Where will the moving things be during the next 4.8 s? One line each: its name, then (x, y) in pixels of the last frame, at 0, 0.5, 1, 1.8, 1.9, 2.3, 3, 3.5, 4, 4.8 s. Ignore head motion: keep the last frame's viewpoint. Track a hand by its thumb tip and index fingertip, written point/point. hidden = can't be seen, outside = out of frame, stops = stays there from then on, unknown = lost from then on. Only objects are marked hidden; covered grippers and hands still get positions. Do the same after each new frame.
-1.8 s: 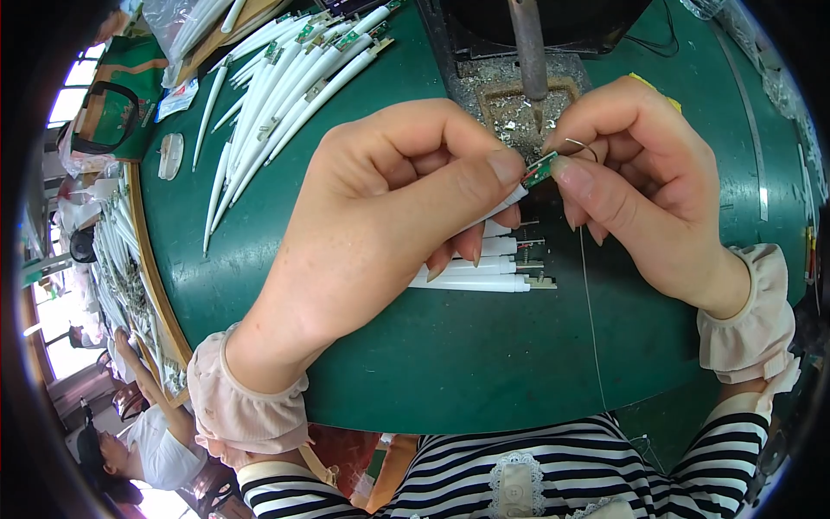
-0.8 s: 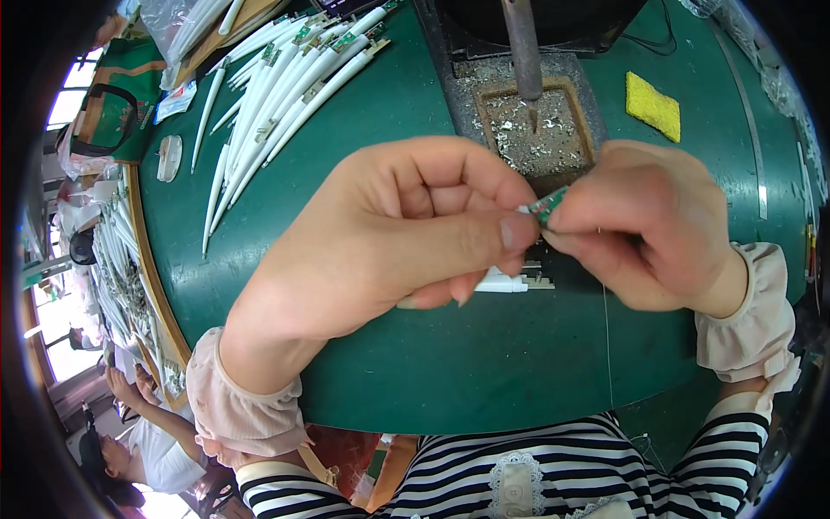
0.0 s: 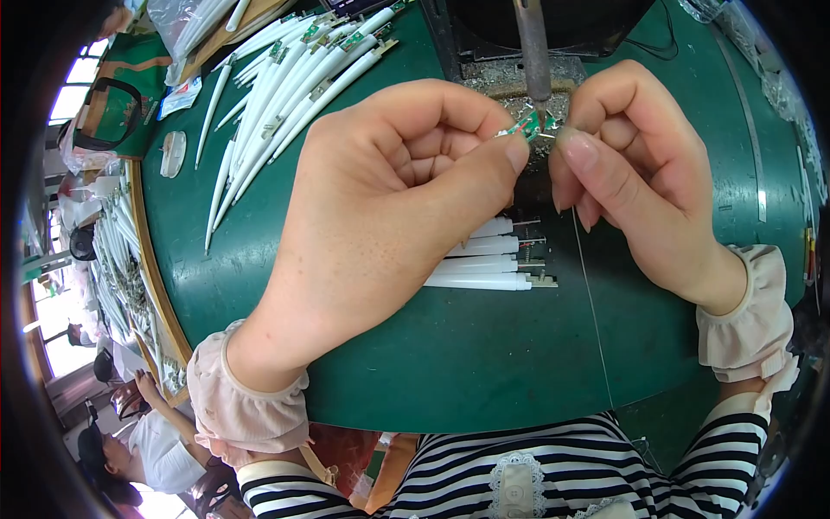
white tapered pen with circuit board: (460, 175) (456, 179) (429, 188) (436, 192) (436, 192) (442, 212) (433, 336) (448, 349) stops
white tapered pen with circuit board: (467, 282) (467, 282) (467, 282) (467, 282) (467, 282) (467, 282) (500, 268) (450, 277) (463, 303) (463, 303)
white tapered pen with circuit board: (477, 247) (477, 247) (477, 247) (470, 254) (469, 255) (443, 248) stops
white tapered pen with circuit board: hidden hidden hidden hidden hidden hidden hidden hidden (429, 194) (469, 241)
thin solder wire: (582, 259) (581, 261) (622, 322) (617, 296) (617, 296) (620, 314) (620, 316) (619, 326) (600, 298) (570, 297)
left hand: (509, 140)/(509, 136) (502, 137)/(503, 138) (476, 163)/(480, 159) (483, 172)/(480, 165) (485, 172)/(480, 167) (489, 205)/(488, 187) (482, 340)/(501, 322) (406, 128)/(391, 103) (458, 180)/(456, 174) (514, 261)/(510, 221)
right hand: (580, 146)/(580, 133) (584, 126)/(586, 118) (582, 253)/(578, 232) (567, 253)/(570, 246) (566, 251)/(569, 246) (576, 243)/(579, 220) (571, 268)/(572, 260) (576, 262)/(580, 254) (570, 234)/(573, 219) (579, 226)/(577, 198)

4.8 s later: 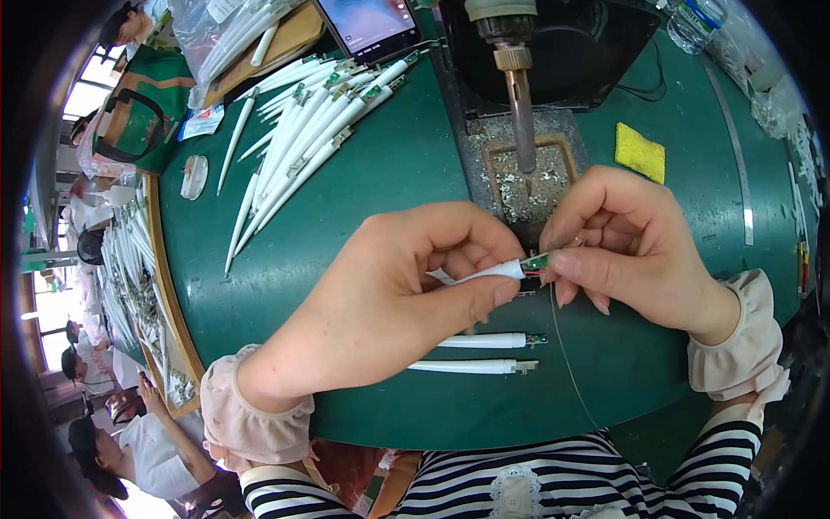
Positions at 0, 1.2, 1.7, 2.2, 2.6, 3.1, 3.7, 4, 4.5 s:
white tapered pen with circuit board: (473, 278) (480, 281) (478, 284) (480, 281) (482, 286) (472, 274) (458, 254) (462, 247) (465, 255)
thin solder wire: (558, 324) (557, 325) (556, 331) (559, 326) (557, 326) (555, 322) (573, 314) (582, 308) (578, 299)
left hand: (510, 295)/(508, 261) (525, 273)/(521, 257) (527, 270)/(523, 260) (525, 270)/(521, 261) (519, 268)/(516, 267) (524, 262)/(512, 256) (505, 227)/(497, 227) (505, 207)/(499, 216) unknown
right hand: (565, 266)/(565, 242) (556, 276)/(558, 228) (554, 288)/(553, 235) (554, 275)/(552, 235) (557, 281)/(551, 244) (553, 258)/(548, 227) (558, 232)/(572, 228) (562, 210)/(573, 210) (570, 191)/(576, 189)

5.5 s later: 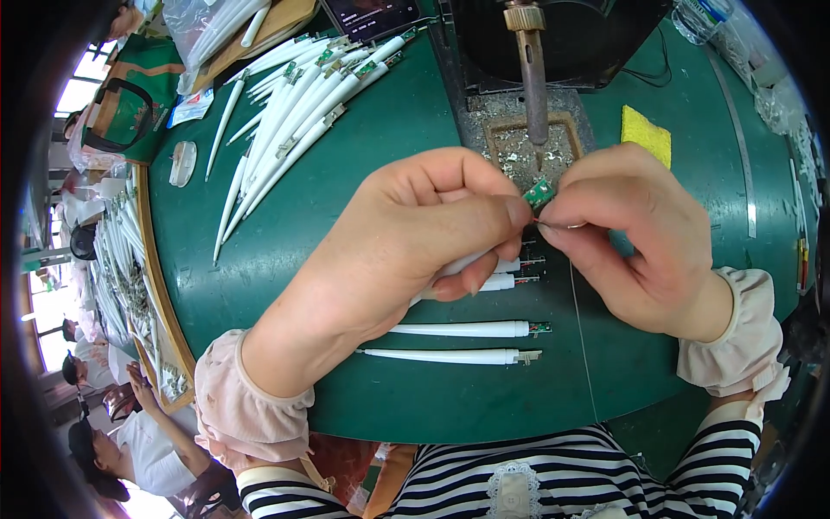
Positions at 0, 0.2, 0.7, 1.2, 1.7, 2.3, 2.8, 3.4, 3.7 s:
white tapered pen with circuit board: (469, 257) (467, 263) (467, 263) (467, 256) (467, 241) (472, 221) (472, 219) (479, 269) (447, 311)
thin solder wire: (575, 298) (575, 296) (588, 316) (599, 322) (589, 293) (574, 285) (574, 285) (591, 305) hidden
left hand: (508, 200)/(507, 210) (511, 209)/(510, 219) (515, 215)/(512, 222) (525, 239)/(520, 232) (519, 224)/(513, 223) (520, 186)/(513, 189) (519, 183)/(512, 185) (526, 273)/(524, 262) (511, 325)/(517, 302)
right hand: (562, 224)/(565, 206) (563, 222)/(563, 209) (558, 236)/(558, 216) (560, 226)/(567, 212) (585, 224)/(592, 204) (575, 181)/(592, 178) (574, 182)/(588, 174) (604, 198)/(613, 190) unknown

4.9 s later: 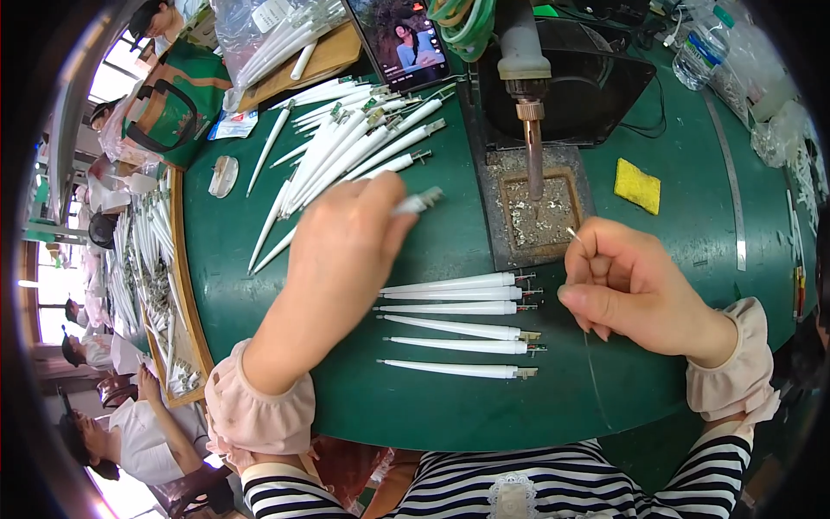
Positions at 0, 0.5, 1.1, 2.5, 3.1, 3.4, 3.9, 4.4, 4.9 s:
white tapered pen with circuit board: (383, 218) (478, 293) (475, 290) (478, 277) (483, 258) (481, 256) (479, 255) (483, 241) (487, 248)
thin solder wire: (589, 357) (547, 332) (539, 331) (593, 322) (593, 307) (590, 306) (587, 298) (579, 300) (579, 300)
left hand: (400, 216)/(389, 207) (493, 300)/(497, 276) (518, 292)/(513, 284) (512, 258)/(510, 257) (514, 227)/(515, 228) (516, 222)/(517, 223) (514, 221)/(515, 222) (519, 235)/(515, 217) (517, 229)/(516, 220)
right hand: (568, 290)/(581, 286) (554, 284)/(550, 270) (559, 291)/(557, 263) (585, 240)/(586, 219) (570, 229)/(568, 231) (569, 221)/(567, 223) (570, 214)/(573, 218) (565, 222)/(571, 221) (565, 223)/(572, 219)

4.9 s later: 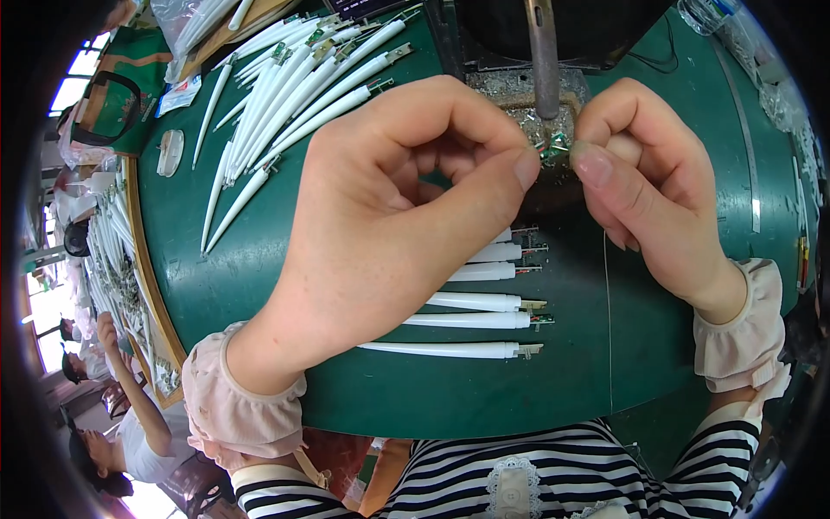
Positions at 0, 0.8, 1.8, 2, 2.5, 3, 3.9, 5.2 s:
white tapered pen with circuit board: (477, 197) (472, 208) (460, 288) (457, 289) (452, 294) stops
white tapered pen with circuit board: (322, 117) (322, 117) (322, 117) (322, 117) (341, 160) (468, 255) (456, 227) (449, 182)
thin solder wire: (607, 270) (597, 278) (604, 275) (602, 277) (587, 293) (559, 310) (588, 296) (587, 275)
left hand: (520, 167)/(516, 155) (512, 137)/(512, 156) (511, 289)/(520, 280) (504, 267)/(506, 237) (412, 152)/(404, 127) (506, 266)/(503, 229) (511, 232)/(511, 210) (515, 165)/(508, 154)
right hand: (588, 160)/(594, 155) (591, 153)/(585, 149) (605, 152)/(603, 153) (602, 160)/(603, 160) (575, 213)/(577, 195) (573, 235)/(556, 211) (601, 205)/(594, 187) (595, 161)/(590, 159)

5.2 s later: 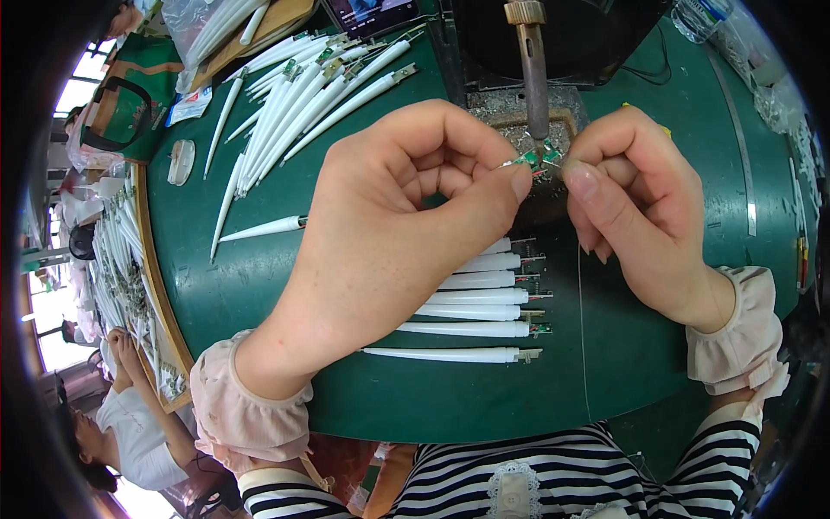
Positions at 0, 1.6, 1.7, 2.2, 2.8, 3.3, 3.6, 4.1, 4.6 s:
white tapered pen with circuit board: (454, 195) (467, 229) (467, 231) (470, 229) (473, 226) (472, 224) (477, 274) (445, 291) (445, 291)
white tapered pen with circuit board: (270, 227) (270, 227) (270, 227) (270, 227) (270, 227) (270, 227) (270, 227) (284, 225) (475, 254)
thin solder wire: (581, 279) (570, 288) (584, 283) (582, 274) (582, 275) (582, 274) (583, 274) (577, 294) (554, 317)
left hand: (513, 178)/(506, 168) (511, 231)/(505, 213) (514, 204)/(504, 198) unknown
right hand: (586, 173)/(582, 171) (577, 210)/(586, 184) (580, 205)/(592, 186) (578, 178)/(591, 161) (582, 177)/(595, 160) (588, 168)/(600, 159) (592, 175)/(600, 165) (567, 202)/(581, 189) (559, 243)/(550, 213)

